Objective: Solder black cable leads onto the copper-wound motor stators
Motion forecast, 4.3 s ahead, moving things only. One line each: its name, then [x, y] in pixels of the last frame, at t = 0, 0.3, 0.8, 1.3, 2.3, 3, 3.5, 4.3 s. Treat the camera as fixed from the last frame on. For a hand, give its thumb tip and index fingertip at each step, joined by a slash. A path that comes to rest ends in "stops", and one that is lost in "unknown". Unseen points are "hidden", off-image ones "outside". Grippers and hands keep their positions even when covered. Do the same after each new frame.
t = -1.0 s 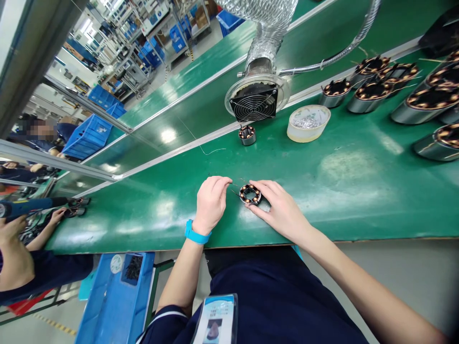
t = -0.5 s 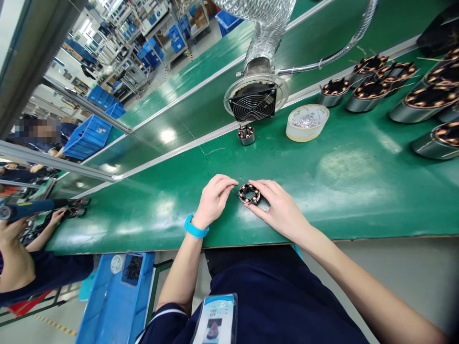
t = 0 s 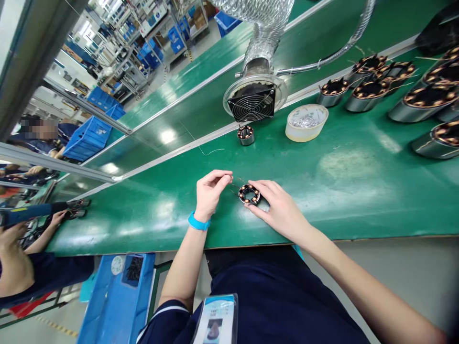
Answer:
copper-wound motor stator: [249, 196] [249, 195] [252, 196] [248, 197] [249, 196] [251, 192] [251, 193] [250, 146]
left hand: [231, 178]/[232, 176] [239, 177]/[240, 175] [245, 180]/[243, 181] [238, 174]/[237, 174] [237, 178]/[237, 187] [240, 185]/[235, 196] [239, 184]/[237, 199] [234, 183]/[234, 189]
right hand: [248, 203]/[246, 184] [247, 203]/[246, 184] [247, 202]/[245, 184] [248, 203]/[246, 184] [246, 202]/[247, 184] [252, 200]/[244, 182] [253, 200]/[244, 182] [248, 158]/[249, 139]

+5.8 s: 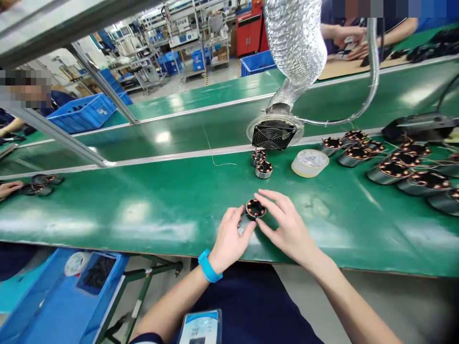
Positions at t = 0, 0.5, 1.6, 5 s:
left hand: [254, 222]/[250, 204] [251, 202]/[254, 195] [251, 193]/[242, 188] [146, 227]/[143, 224]
right hand: [258, 215]/[251, 194] [251, 212]/[253, 194] [249, 214]/[255, 203] [246, 215]/[253, 197]

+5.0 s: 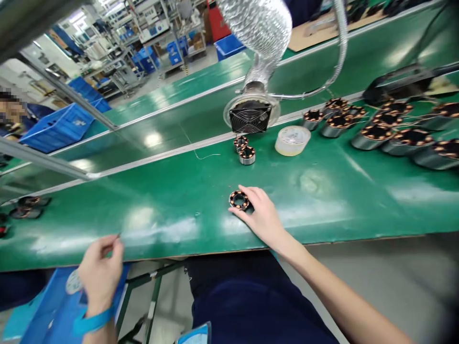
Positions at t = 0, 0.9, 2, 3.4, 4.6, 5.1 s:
small black wire sleeve: [118, 235] [227, 198] [228, 193] hidden hidden hidden
left hand: [131, 236]/[128, 234] [222, 201]/[230, 200] [225, 190]/[227, 184] [237, 181]/[240, 179] [238, 177]/[230, 190] [230, 188]/[219, 198]

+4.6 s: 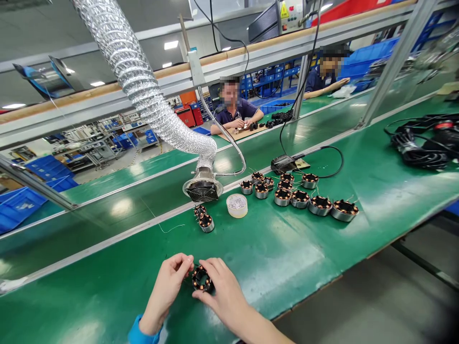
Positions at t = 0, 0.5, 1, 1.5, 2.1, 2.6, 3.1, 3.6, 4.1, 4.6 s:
copper-wound motor stator: [202, 279] [202, 280] [204, 279] [204, 283] [214, 237] stops
copper-wound motor stator: [283, 197] [283, 197] [283, 197] [283, 197] [283, 197] [285, 201] [269, 223] [214, 286] [214, 290] [196, 303]
left hand: [195, 255]/[191, 271] [190, 269]/[182, 284] [193, 271]/[189, 286] [190, 278]/[191, 291] [191, 289]/[191, 296] [207, 311]/[210, 321] outside outside [211, 272]/[214, 276] [185, 290]/[181, 281]
right hand: [195, 300]/[197, 265] [196, 297]/[197, 264] [196, 294]/[198, 266] [197, 294]/[198, 267] [210, 245]/[208, 228] [269, 204]/[270, 195] [261, 228]/[259, 223] [221, 302]/[209, 296] [207, 303]/[207, 282] [190, 319]/[186, 290]

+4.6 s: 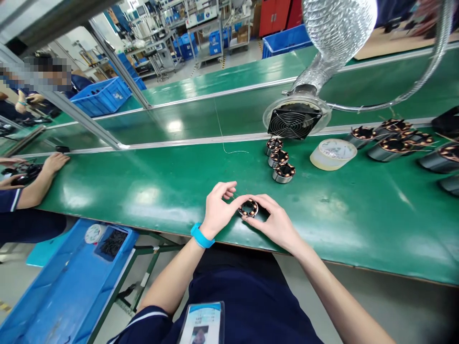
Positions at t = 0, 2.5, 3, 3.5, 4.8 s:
left hand: [247, 197]/[243, 189] [119, 239]/[117, 242] [110, 240]/[109, 242] [104, 240]/[105, 244] [231, 196]/[232, 201]

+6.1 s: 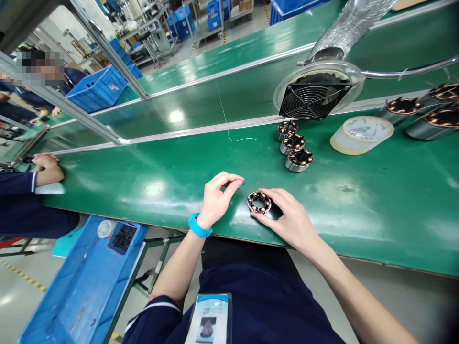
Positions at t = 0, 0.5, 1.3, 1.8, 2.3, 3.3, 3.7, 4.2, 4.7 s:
copper-wound motor stator: [260, 204] [256, 203] [258, 202] [259, 202] [261, 203] [269, 200] stops
small black wire sleeve: [244, 181] [244, 181] [250, 190] hidden hidden hidden [256, 193] hidden hidden
left hand: [241, 182]/[243, 183] [245, 181]/[248, 182] [248, 177]/[248, 168] [259, 174]/[260, 165] [266, 185]/[271, 175] [280, 181]/[267, 192] [258, 185]/[250, 197] [269, 188]/[262, 199] [267, 194]/[260, 208]
right hand: [254, 211]/[257, 192] [253, 211]/[256, 192] [254, 212]/[257, 191] [253, 211]/[257, 190] [253, 210]/[257, 191] [270, 208]/[269, 192] [265, 210]/[269, 191] stops

